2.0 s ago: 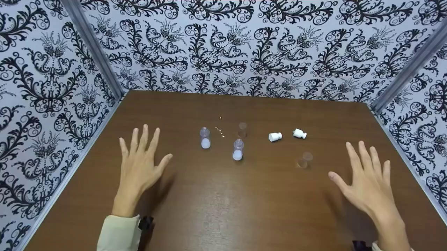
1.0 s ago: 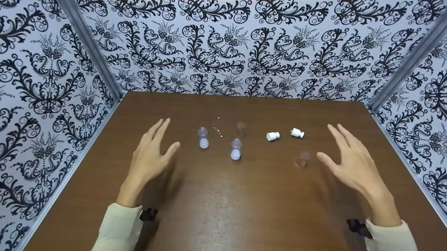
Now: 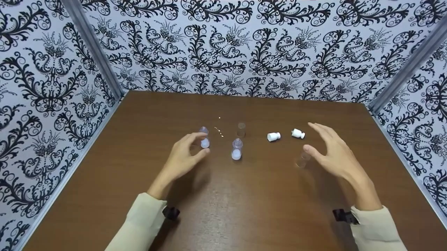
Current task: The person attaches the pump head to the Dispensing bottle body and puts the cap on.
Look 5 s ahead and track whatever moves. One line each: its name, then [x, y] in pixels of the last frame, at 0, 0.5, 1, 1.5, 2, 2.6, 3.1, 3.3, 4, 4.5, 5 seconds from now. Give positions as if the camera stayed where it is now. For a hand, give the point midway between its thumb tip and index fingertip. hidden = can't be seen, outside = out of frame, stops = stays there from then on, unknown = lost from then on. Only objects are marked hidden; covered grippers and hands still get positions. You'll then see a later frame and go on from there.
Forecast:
left hand: [210, 145] [226, 148] [234, 148] [240, 149] [242, 149] [241, 151] stops
right hand: [307, 136] [298, 137] [290, 137] [289, 138] [288, 139] [286, 138] [285, 135] [284, 134] [280, 133] [276, 132] [275, 136]

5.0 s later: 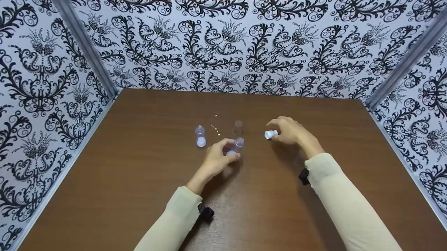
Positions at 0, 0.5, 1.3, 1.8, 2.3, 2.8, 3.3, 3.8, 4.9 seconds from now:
white pump head: [270, 134] [270, 134] [270, 137] [271, 132] [275, 136] [269, 143] [264, 144] [263, 142] [249, 139]
right hand: [272, 133] [270, 137] [270, 139] [271, 135] [273, 138] [267, 145] [262, 147] [261, 144] [248, 142]

